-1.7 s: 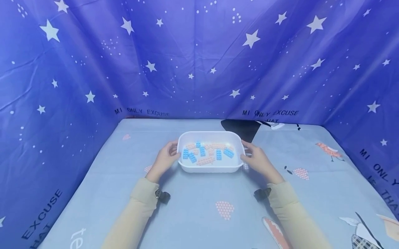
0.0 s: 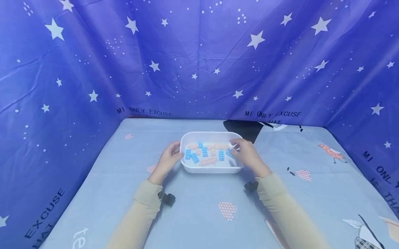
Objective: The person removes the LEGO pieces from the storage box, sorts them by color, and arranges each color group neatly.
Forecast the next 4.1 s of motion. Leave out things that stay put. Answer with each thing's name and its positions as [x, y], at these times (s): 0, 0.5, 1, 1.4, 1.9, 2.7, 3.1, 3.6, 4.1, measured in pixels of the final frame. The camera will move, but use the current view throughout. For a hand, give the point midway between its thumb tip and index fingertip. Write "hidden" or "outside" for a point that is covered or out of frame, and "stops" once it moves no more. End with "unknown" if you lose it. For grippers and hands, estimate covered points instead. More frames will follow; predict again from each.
blue LEGO brick: [230, 153] [228, 152] [227, 155] [226, 155] [224, 155] [223, 149] [218, 144] [210, 149] [194, 164]
right hand: [235, 146] [234, 150] [233, 154] [232, 156] [229, 157] [227, 150] [222, 144] [214, 150] [197, 167]

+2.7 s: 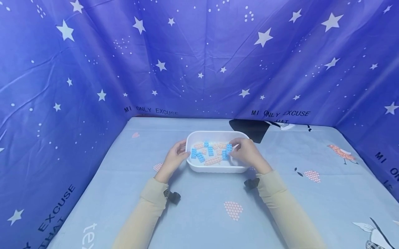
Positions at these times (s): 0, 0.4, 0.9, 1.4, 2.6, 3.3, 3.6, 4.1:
blue LEGO brick: [229, 149] [225, 144] [216, 148] [201, 163] [190, 186] stops
right hand: [233, 149] [228, 144] [220, 149] [203, 166] [191, 188] [192, 188] [194, 187] [192, 181]

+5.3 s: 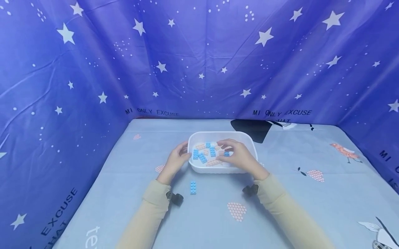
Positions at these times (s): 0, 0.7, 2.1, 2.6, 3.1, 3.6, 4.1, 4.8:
blue LEGO brick: [227, 154] [227, 154] [228, 155] [228, 152] [224, 149] [218, 152] [213, 161] [206, 174]
right hand: [220, 151] [228, 150] [231, 155] [231, 152] [227, 150] [221, 154] [215, 161] [207, 176]

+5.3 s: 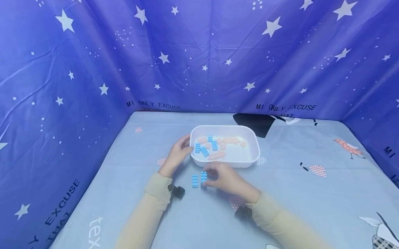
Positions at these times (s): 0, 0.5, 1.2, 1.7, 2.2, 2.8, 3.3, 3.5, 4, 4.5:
right hand: [205, 179] [204, 179] [205, 181] [206, 182] [205, 182] [207, 179] [205, 161] [204, 156] [204, 151] [205, 151]

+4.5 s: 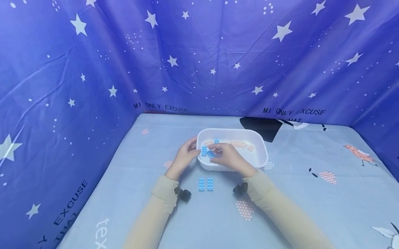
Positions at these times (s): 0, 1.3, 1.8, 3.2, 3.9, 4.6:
blue LEGO brick: [211, 155] [210, 155] [211, 152] [219, 148] [227, 153] [221, 177]
right hand: [212, 154] [212, 155] [212, 153] [220, 149] [229, 154] [221, 178]

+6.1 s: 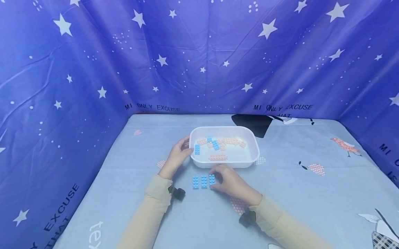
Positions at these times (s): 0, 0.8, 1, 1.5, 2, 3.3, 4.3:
right hand: [212, 182] [212, 182] [212, 180] [214, 178] [212, 169] [201, 145] [198, 149]

